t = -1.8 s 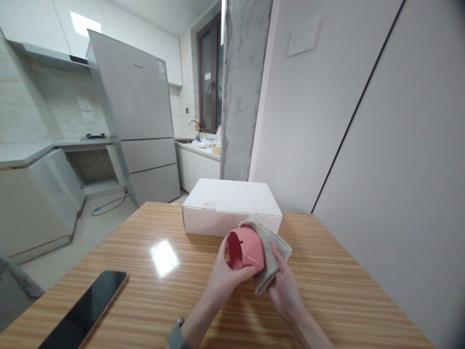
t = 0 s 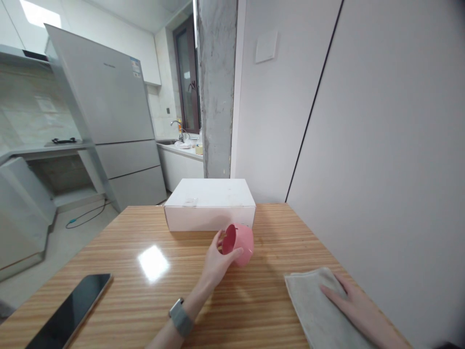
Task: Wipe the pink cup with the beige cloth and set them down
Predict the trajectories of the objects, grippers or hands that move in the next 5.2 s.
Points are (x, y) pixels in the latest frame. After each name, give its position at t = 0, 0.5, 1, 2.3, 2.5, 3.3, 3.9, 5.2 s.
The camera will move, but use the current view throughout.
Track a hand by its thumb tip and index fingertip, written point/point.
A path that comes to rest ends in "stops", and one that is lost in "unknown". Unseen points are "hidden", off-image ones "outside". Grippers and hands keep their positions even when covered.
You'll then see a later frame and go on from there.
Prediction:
pink cup: (239, 243) (287, 247) hidden (285, 247) (285, 247) (285, 247) (285, 247) hidden
beige cloth: (323, 310) (320, 303) (311, 295) stops
left hand: (241, 248)/(223, 229) (300, 256)/(282, 227) unknown
right hand: (324, 282)/(324, 273) (327, 281)/(327, 269) (321, 269)/(322, 261) (226, 295)/(227, 308) (226, 295)/(228, 308) (227, 294)/(228, 308) (227, 294)/(227, 308) (253, 302)/(249, 330)

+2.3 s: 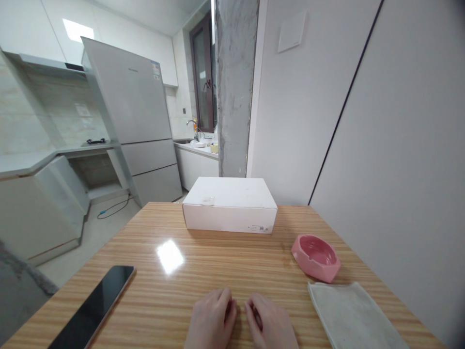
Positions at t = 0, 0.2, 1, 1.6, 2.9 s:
right hand: (248, 304)/(249, 318) (247, 304)/(249, 318) (249, 303)/(250, 319) (249, 304)/(249, 319) (281, 320)/outside

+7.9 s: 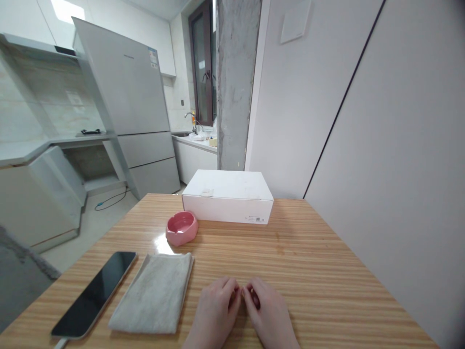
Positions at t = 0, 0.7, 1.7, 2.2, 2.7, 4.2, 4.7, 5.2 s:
pink cup: (182, 228) (182, 228) (182, 228) (182, 228) hidden (230, 230) stops
beige cloth: (155, 292) (155, 292) (155, 292) (155, 292) (155, 292) (157, 288) (231, 299) (313, 308)
left hand: (234, 290)/(237, 300) (235, 291)/(237, 300) (235, 291)/(238, 301) (199, 231)/(185, 210) unknown
right hand: (246, 289)/(245, 301) (246, 288)/(245, 300) (245, 289)/(245, 300) (245, 288)/(247, 301) (246, 288)/(247, 302) (247, 286)/(249, 300) (255, 292)/(248, 271) (329, 303)/(320, 279)

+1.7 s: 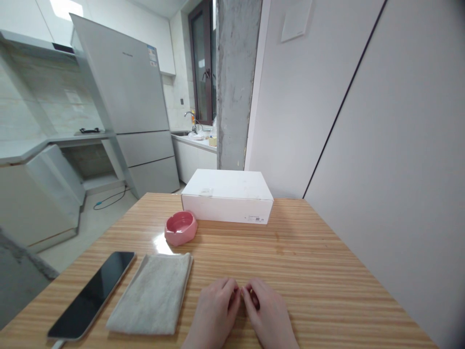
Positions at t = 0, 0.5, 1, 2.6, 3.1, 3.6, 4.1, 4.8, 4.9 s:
pink cup: (181, 228) (181, 228) hidden (229, 230) stops
beige cloth: (154, 293) (154, 293) (154, 293) (155, 289) (231, 301) (313, 309) (262, 304) (272, 291) (265, 283)
left hand: (234, 291)/(237, 301) (198, 230)/(184, 210) unknown
right hand: (245, 289)/(244, 301) (245, 288)/(246, 301) (245, 288)/(247, 302) (246, 286)/(248, 300) (254, 293)/(247, 271) (329, 303)/(320, 279) (275, 289)/(272, 261) (286, 271)/(265, 279) (280, 259)/(262, 266)

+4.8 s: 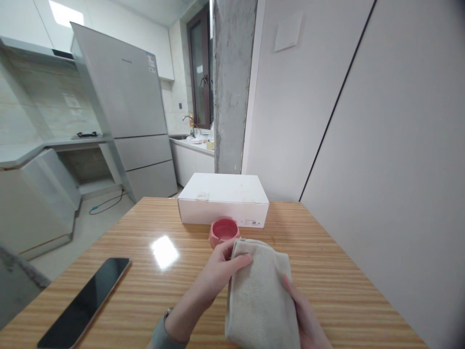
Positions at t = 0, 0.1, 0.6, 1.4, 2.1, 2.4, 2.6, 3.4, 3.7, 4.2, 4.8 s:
pink cup: (224, 232) (224, 232) (225, 233) (233, 252) (231, 245) (226, 253) (223, 255) (218, 260) (234, 239) (223, 259) (230, 245)
beige cloth: (262, 295) (257, 288) (255, 229) (244, 237) (246, 239) (237, 250) (238, 247) (235, 255) (250, 233) (237, 251) (244, 243)
left hand: (254, 257)/(254, 251) (243, 243)/(242, 235) (233, 242)/(220, 218) (231, 235)/(233, 227) (225, 230)/(233, 228) unknown
right hand: (279, 275)/(260, 284) (275, 263)/(257, 271) (254, 223)/(250, 223) (251, 250)/(240, 235) (240, 262)/(229, 241) (233, 277)/(222, 255) (234, 273)/(223, 254) (229, 282)/(219, 259) (242, 256)/(233, 240) (231, 276)/(222, 256) (236, 266)/(229, 247)

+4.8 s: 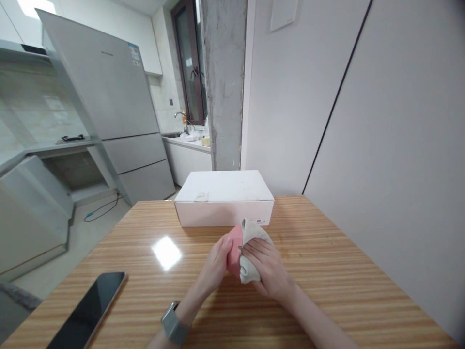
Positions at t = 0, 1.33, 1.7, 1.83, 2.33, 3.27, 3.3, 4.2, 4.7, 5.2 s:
pink cup: (236, 251) (229, 262) (236, 255) (243, 247) (231, 269) (231, 270) (231, 269) (232, 274) (240, 256) (241, 259)
beige cloth: (252, 248) (248, 261) (254, 252) (260, 243) (248, 262) (249, 267) (249, 266) (250, 274) (258, 255) (257, 254)
left hand: (234, 236)/(242, 233) (230, 231)/(244, 239) (235, 237)/(242, 235) (237, 241)/(246, 234) (236, 235)/(245, 242) (232, 236)/(244, 242) (232, 236)/(244, 242) (238, 238)/(246, 239) (237, 242)/(248, 248) (234, 240)/(238, 260)
right hand: (246, 276)/(236, 253) (247, 294)/(233, 264) (250, 280)/(238, 259) (254, 265)/(242, 252) (246, 293)/(232, 267) (248, 299)/(233, 271) (248, 298)/(234, 271) (252, 306)/(233, 275) (257, 283)/(243, 262) (256, 279)/(241, 259)

